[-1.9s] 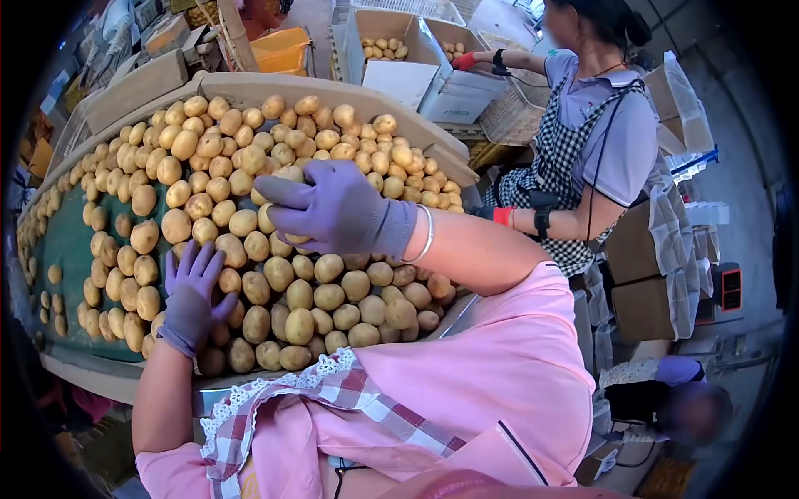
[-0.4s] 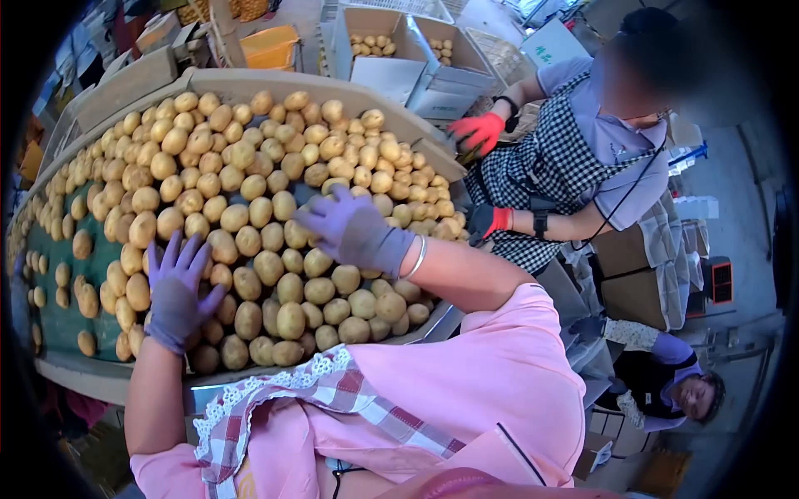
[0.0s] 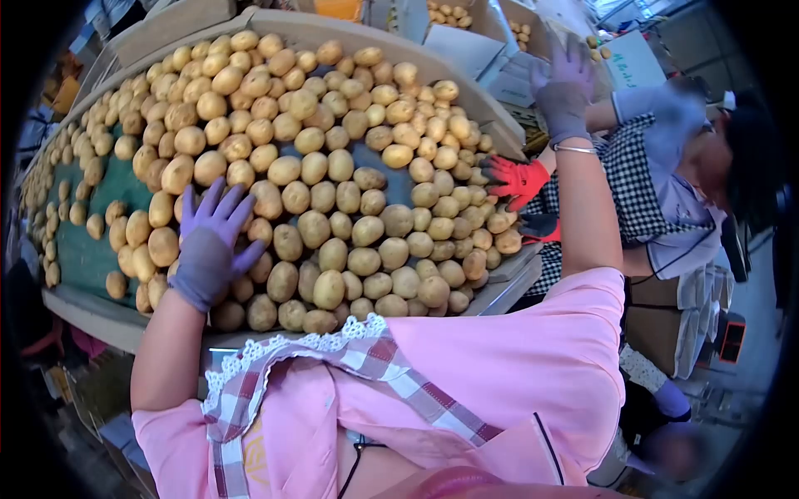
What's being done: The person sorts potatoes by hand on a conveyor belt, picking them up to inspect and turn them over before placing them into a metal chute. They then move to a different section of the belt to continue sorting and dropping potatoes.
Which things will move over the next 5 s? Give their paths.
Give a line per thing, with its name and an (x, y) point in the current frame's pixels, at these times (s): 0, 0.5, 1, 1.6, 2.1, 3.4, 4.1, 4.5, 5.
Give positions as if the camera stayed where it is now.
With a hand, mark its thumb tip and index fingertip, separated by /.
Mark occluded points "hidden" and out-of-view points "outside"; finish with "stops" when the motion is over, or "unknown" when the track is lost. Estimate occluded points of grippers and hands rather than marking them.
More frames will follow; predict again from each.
oval yellow potato: hidden hidden hidden hidden hidden (376, 236) (376, 123) hidden hidden
left hand: (257, 244)/(249, 198) (244, 228)/(239, 181) (237, 237)/(233, 189) (229, 236)/(227, 190) (212, 220)/(214, 177) (108, 237)/(104, 224) (207, 303)/(214, 267) (104, 268)/(92, 233) (250, 166)/(274, 115)
right hand: (535, 57)/(546, 30) (365, 159)/(375, 138) (391, 31)/outside (449, 86)/(455, 74) (330, 137)/(314, 113) (364, 257)/(353, 219) (361, 134)/(365, 105) (406, 38)/(428, 1) (371, 176)/(369, 154)

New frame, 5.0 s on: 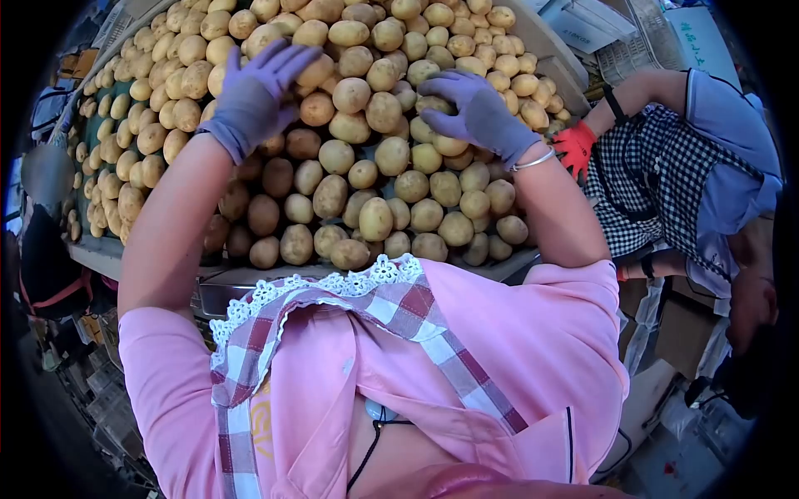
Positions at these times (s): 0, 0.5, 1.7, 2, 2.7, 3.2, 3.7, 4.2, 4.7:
left hand: (292, 99)/(318, 49) (107, 190)/(97, 175) (267, 176)/(265, 126) (258, 169)/(252, 114) (260, 182)/(253, 126) (255, 186)/(258, 159) (138, 187)/(140, 157) (75, 156)/(59, 138) (241, 222)/(250, 175)
right hand: (421, 118)/(422, 94) (458, 142)/(463, 108) outside outside (411, 27)/outside outside (99, 98)/(112, 59) (239, 41)/outside (351, 265)/(346, 219)

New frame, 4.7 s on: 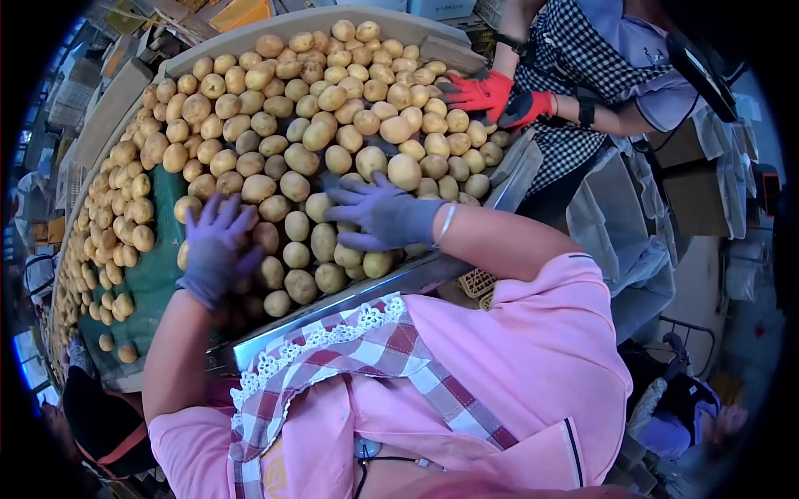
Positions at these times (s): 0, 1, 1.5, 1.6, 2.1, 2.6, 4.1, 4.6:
yellow potato: hidden hidden (300, 169) (273, 205) hidden hidden hidden hidden
left hand: (255, 250)/(250, 208) (151, 159)/(153, 148) (107, 273)/(101, 262) (102, 251)/(96, 241) (157, 141)/(148, 110) (150, 163)/(135, 149) (108, 270)/(93, 245) (119, 240)/(97, 212)
right hand: (347, 244)/(329, 215) (275, 67)/(272, 52) (301, 191)/(280, 157) (280, 232)/(247, 203) (250, 23)/(247, 3) (307, 154)/(289, 127) (276, 128)/(276, 113) outside

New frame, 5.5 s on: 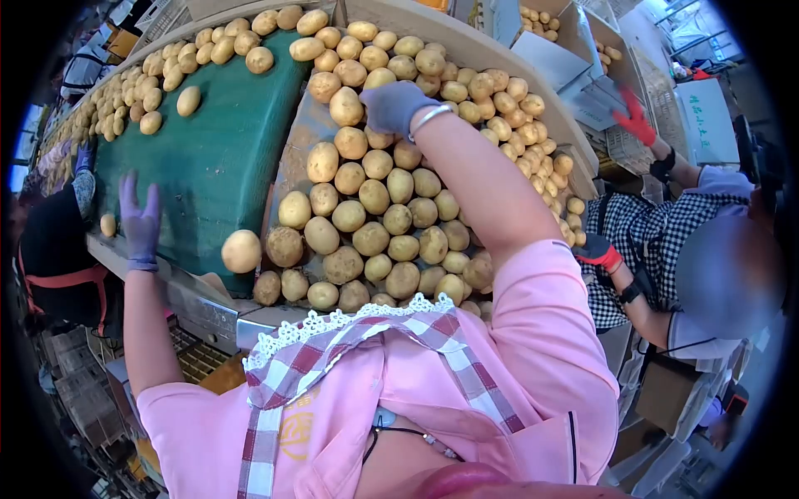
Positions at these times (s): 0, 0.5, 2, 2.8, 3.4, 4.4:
yellow potato: (378, 85) (513, 105) hidden hidden hidden hidden
left hand: (152, 187)/(134, 172) (274, 219)/(280, 168) (245, 193)/(250, 152) (218, 197)/(214, 156) (321, 227)/(345, 179) (289, 252)/(317, 210)
right hand: (375, 120)/(370, 111) (507, 122)/(496, 99) (451, 257)/(448, 223) (562, 185)/(548, 185) (592, 74)/(617, 54) (425, 268)/(403, 237)

